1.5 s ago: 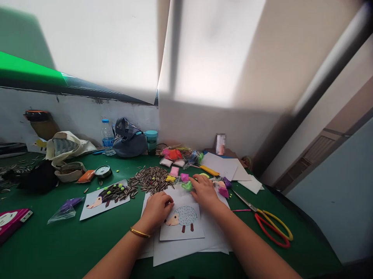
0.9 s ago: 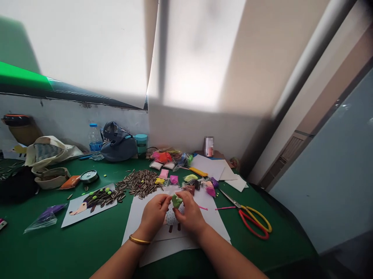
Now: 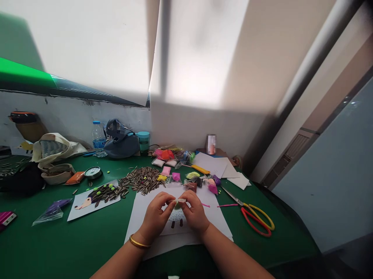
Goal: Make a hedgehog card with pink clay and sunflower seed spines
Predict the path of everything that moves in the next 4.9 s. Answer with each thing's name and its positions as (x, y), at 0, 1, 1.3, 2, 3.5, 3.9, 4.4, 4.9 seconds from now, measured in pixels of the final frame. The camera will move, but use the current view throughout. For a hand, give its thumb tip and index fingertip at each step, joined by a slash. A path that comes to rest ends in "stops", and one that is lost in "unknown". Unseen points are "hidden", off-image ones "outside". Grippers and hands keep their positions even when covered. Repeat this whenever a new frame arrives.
bag of light green clay: (178, 205) (172, 196) (166, 193) stops
bag of dark magenta clay: (213, 188) (213, 188) (213, 188) (203, 186) (182, 203) (181, 202) (182, 203) (180, 200)
left hand: (175, 201)/(175, 204) (164, 190)/(164, 191) (161, 194)/(161, 189) (166, 195)/(168, 193) (177, 206)/(174, 209) (173, 201)/(172, 208) (173, 203)/(178, 200) (169, 201)/(175, 203)
right hand: (181, 201)/(178, 202) (185, 197)/(181, 191) (193, 191)/(189, 185) (207, 189)/(202, 176) (182, 205)/(178, 199) (180, 204)/(177, 195) (176, 209)/(177, 196) (179, 205)/(177, 195)

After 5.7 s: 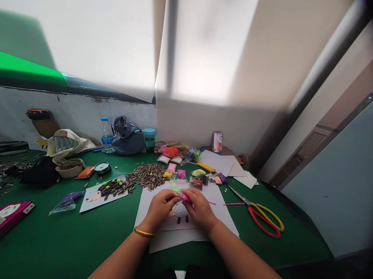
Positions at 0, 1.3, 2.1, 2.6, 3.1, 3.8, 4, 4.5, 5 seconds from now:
bag of dark magenta clay: (185, 197) hidden (222, 191) stops
bag of black clay: (205, 180) (204, 179) (192, 181) (185, 196) (185, 196) (186, 197) (186, 197) (197, 186) (202, 185)
left hand: (179, 198)/(179, 199) (166, 185)/(166, 187) (175, 194)/(176, 186) (179, 198)/(183, 190) (180, 199)/(183, 190) (182, 201)/(186, 191) (183, 202)/(189, 192) (173, 193)/(175, 191) (166, 186)/(169, 188)
right hand: (183, 202)/(180, 192) (208, 180)/(207, 177) (197, 187)/(193, 177) (186, 203)/(182, 188) (187, 203)/(183, 187) (185, 201)/(182, 187) (185, 201)/(181, 189) (198, 190)/(197, 182) (200, 184)/(200, 178)

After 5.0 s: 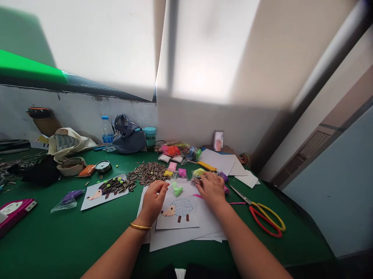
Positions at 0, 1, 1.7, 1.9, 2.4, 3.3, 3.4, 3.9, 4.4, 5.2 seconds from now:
bag of black clay: (203, 184) (210, 181) stops
bag of brown clay: (198, 183) (186, 192) (184, 188) (184, 183) (182, 184) (181, 188) (181, 188) (179, 186) (177, 188) (175, 188)
left hand: (166, 185)/(169, 187) (183, 196)/(186, 190) (177, 189)/(181, 186) (178, 187)/(183, 182) (176, 188)/(178, 187) (176, 190)/(176, 192) (176, 191)/(176, 193) (176, 190)/(180, 186) (173, 193)/(177, 185) (171, 190)/(174, 187)
right hand: (201, 183)/(201, 177) (184, 196)/(183, 190) (184, 193)/(183, 183) (183, 188)/(182, 180) (184, 193)/(181, 181) (183, 196)/(182, 185) (183, 196)/(181, 185) (179, 193)/(177, 184) (177, 196)/(175, 186) (176, 197)/(175, 188)

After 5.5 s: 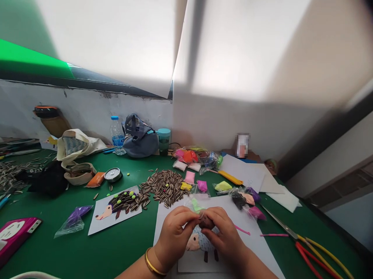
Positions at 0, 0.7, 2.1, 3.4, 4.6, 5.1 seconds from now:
bag of brown clay: (206, 220) (210, 218) (221, 204) (223, 204) hidden (229, 205)
bag of yellow clay: (186, 186) (186, 186) (186, 186) (185, 186) (199, 198) (200, 207)
left hand: (198, 219)/(201, 219) (200, 225)/(199, 215) outside/(189, 218) (178, 195)/(180, 194) (196, 198)/(196, 199) (201, 206)/(199, 210)
right hand: (203, 230)/(200, 218) (208, 226)/(205, 214) (223, 207)/(221, 196) (226, 210)/(221, 196) (207, 208)/(204, 195) (203, 207)/(200, 208)

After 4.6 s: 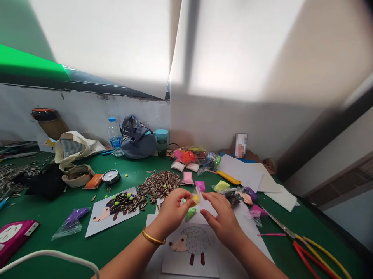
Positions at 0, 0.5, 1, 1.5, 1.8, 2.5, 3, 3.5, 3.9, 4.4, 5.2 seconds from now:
bag of yellow clay: (196, 198) (197, 208) (196, 208) (193, 205) (196, 209) (196, 207) (196, 207) (194, 205) (192, 206) stops
left hand: (193, 199)/(193, 200) (198, 207)/(196, 211) (197, 210)/(196, 210) (194, 208)/(195, 206) (196, 210)/(197, 215) (195, 209)/(197, 207) (194, 208)/(197, 206) (193, 210)/(196, 203) (194, 210)/(194, 199) (194, 209)/(194, 202) (196, 213)/(195, 204)
right hand: (204, 208)/(201, 196) (200, 208)/(197, 208) (201, 208)/(199, 212) (203, 206)/(200, 208) (199, 212)/(198, 217) (201, 210)/(199, 211) (203, 209)/(201, 211) (200, 213)/(198, 203) (203, 207)/(200, 209) (204, 207)/(201, 208) (204, 205)/(204, 211)

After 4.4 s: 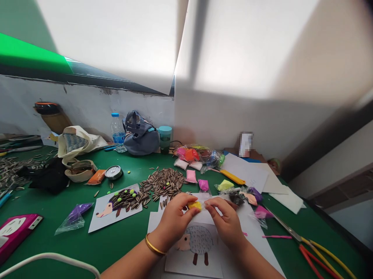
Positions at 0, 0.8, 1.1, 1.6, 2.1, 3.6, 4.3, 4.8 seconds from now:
bag of yellow clay: (195, 206) (194, 206) (192, 207) hidden hidden (177, 194) stops
bag of bright pink clay: (203, 185) (203, 185) (203, 185) (203, 185) (203, 186) (204, 205) (200, 204) (198, 205)
left hand: (198, 208)/(198, 201) (200, 212)/(199, 203) (197, 209)/(195, 207) (185, 198)/(186, 197) (184, 200)/(188, 194) (196, 205)/(192, 205) (193, 205)/(197, 207) (195, 206)/(197, 207)
right hand: (209, 207)/(205, 207) (209, 205)/(208, 211) (207, 206)/(209, 213) (212, 199)/(207, 200) (208, 188)/(201, 184) (201, 209)/(199, 200) (202, 207)/(195, 200) (199, 210)/(196, 203)

